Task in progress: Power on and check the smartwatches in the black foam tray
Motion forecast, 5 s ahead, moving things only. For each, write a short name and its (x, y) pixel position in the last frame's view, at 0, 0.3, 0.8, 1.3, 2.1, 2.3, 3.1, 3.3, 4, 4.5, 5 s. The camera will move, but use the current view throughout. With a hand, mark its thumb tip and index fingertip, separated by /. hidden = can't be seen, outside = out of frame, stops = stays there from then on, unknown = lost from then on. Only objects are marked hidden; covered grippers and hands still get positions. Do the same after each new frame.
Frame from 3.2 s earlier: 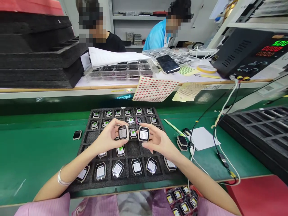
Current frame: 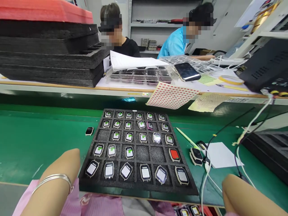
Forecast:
beige smartwatch: hidden hidden hidden (139, 144) (133, 139) (134, 141) (138, 145) (139, 146) (139, 146) (140, 146) (144, 152)
beige smartwatch: hidden hidden (160, 140) (162, 144) (156, 146) (158, 148) (161, 152) (161, 152) (161, 152) (161, 154) (157, 155)

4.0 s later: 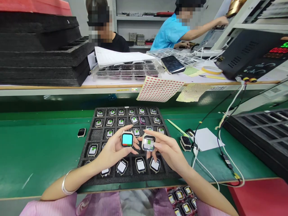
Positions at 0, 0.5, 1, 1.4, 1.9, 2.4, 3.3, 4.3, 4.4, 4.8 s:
black foam tray of smartwatches: (130, 141) (130, 141) (130, 141) (130, 141) (129, 134) (129, 130) stops
beige smartwatch: (127, 140) (128, 140) (136, 145) (132, 138) stops
beige smartwatch: (87, 168) (87, 168) (87, 168) (87, 168) (90, 158) (88, 151) (120, 127) (123, 131) (123, 130) (123, 133)
beige smartwatch: (166, 145) (166, 145) (166, 145) (166, 145) (165, 140) (164, 134) (147, 132) (148, 137) (147, 137) (149, 135)
beige smartwatch: (105, 171) (105, 171) (105, 171) (105, 163) (105, 157) (105, 152) (105, 152) hidden hidden hidden
beige smartwatch: (174, 163) (174, 163) (174, 163) (174, 163) (169, 155) (167, 151) hidden hidden hidden hidden
beige smartwatch: (122, 166) (122, 166) (122, 166) (122, 166) (121, 156) (120, 152) stops
beige smartwatch: (155, 164) (155, 164) (155, 164) (155, 164) (151, 155) stops
left hand: (135, 147)/(134, 125) (137, 145)/(135, 125) (139, 151)/(140, 136) (124, 161)/(121, 139) (86, 161)/(84, 150) (85, 155)/(90, 146) (119, 135)/(123, 122) (125, 127)/(129, 122) (125, 127)/(129, 122) (126, 132)/(129, 124)
right hand: (152, 143)/(144, 130) (149, 154)/(145, 131) (150, 151)/(144, 140) (166, 146)/(163, 138) (167, 143)/(165, 135) (162, 137)/(162, 131) (146, 136)/(144, 121) (148, 132)/(142, 124) (148, 132)/(142, 123) (148, 135)/(144, 122)

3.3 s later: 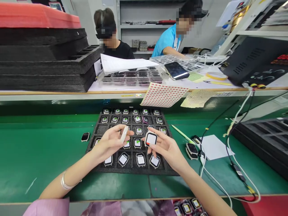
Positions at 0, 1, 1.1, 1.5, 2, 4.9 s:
beige smartwatch: (124, 134) (126, 137) (126, 136) (126, 140) (125, 139) (124, 143)
beige smartwatch: (151, 139) (150, 144) (150, 143) (152, 142) (153, 142) (155, 143)
left hand: (124, 142)/(127, 129) (130, 134)/(133, 129) (129, 134)/(133, 129) (131, 139)/(133, 130) (128, 142)/(132, 127) (133, 150)/(131, 128)
right hand: (150, 144)/(148, 127) (152, 140)/(146, 130) (152, 140)/(146, 130) (153, 142)/(148, 129) (153, 143)/(149, 129) (157, 152)/(150, 125)

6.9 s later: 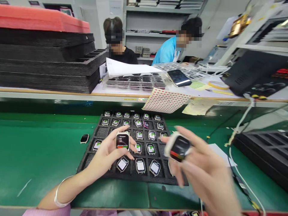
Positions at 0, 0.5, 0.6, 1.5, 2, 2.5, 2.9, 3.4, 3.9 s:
beige smartwatch: (122, 142) (122, 142) (124, 143) (128, 148) (128, 145) (125, 149) (99, 156) hidden hidden
beige smartwatch: hidden (156, 149) (154, 149) (155, 152) (152, 153) (162, 148) (167, 150) stops
beige smartwatch: hidden hidden hidden hidden hidden (172, 169) (172, 169) (172, 168) (183, 165)
left hand: (129, 146)/(131, 126) (129, 146)/(130, 127) (131, 149)/(131, 128) (137, 152)/(138, 134) (136, 153)/(137, 132) (134, 162)/(132, 134) (102, 161)/(104, 148) (100, 167)/(106, 158) (108, 166)/(112, 159)

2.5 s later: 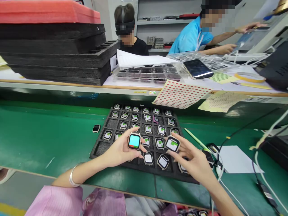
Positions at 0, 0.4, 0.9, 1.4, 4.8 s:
beige smartwatch: (134, 141) (109, 146) hidden hidden (102, 150)
beige smartwatch: (172, 144) (177, 148) (180, 148) stops
beige smartwatch: (183, 167) (183, 167) (183, 165) (197, 163) hidden
left hand: (144, 153)/(142, 127) (112, 150)/(114, 139) (110, 156)/(115, 148) (117, 155)/(121, 150) unknown
right hand: (171, 150)/(170, 133) (178, 151)/(176, 140) (182, 169)/(181, 159) (195, 167)/(189, 154) unknown

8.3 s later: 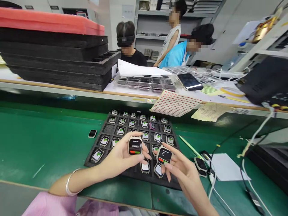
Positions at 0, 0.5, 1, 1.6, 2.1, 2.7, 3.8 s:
beige smartwatch: (135, 146) (133, 142) (133, 143) (134, 144) (136, 145) (115, 162) hidden
beige smartwatch: (164, 156) (164, 157) (159, 157) (157, 157) (160, 161) (177, 176) hidden
beige smartwatch: (159, 170) (159, 170) (159, 170) (159, 170) (159, 170) (159, 170) (164, 166)
left hand: (145, 154)/(145, 133) (138, 145)/(141, 129) (142, 150)/(142, 129) (142, 149)/(143, 132) (145, 152)/(144, 132) (118, 168)/(121, 156) (126, 167)/(133, 160)
right hand: (166, 160)/(163, 143) (165, 161)/(162, 143) (162, 161)/(159, 144) (158, 164)/(156, 144) (159, 167)/(157, 146) (177, 178)/(173, 165) (162, 173)/(162, 156)

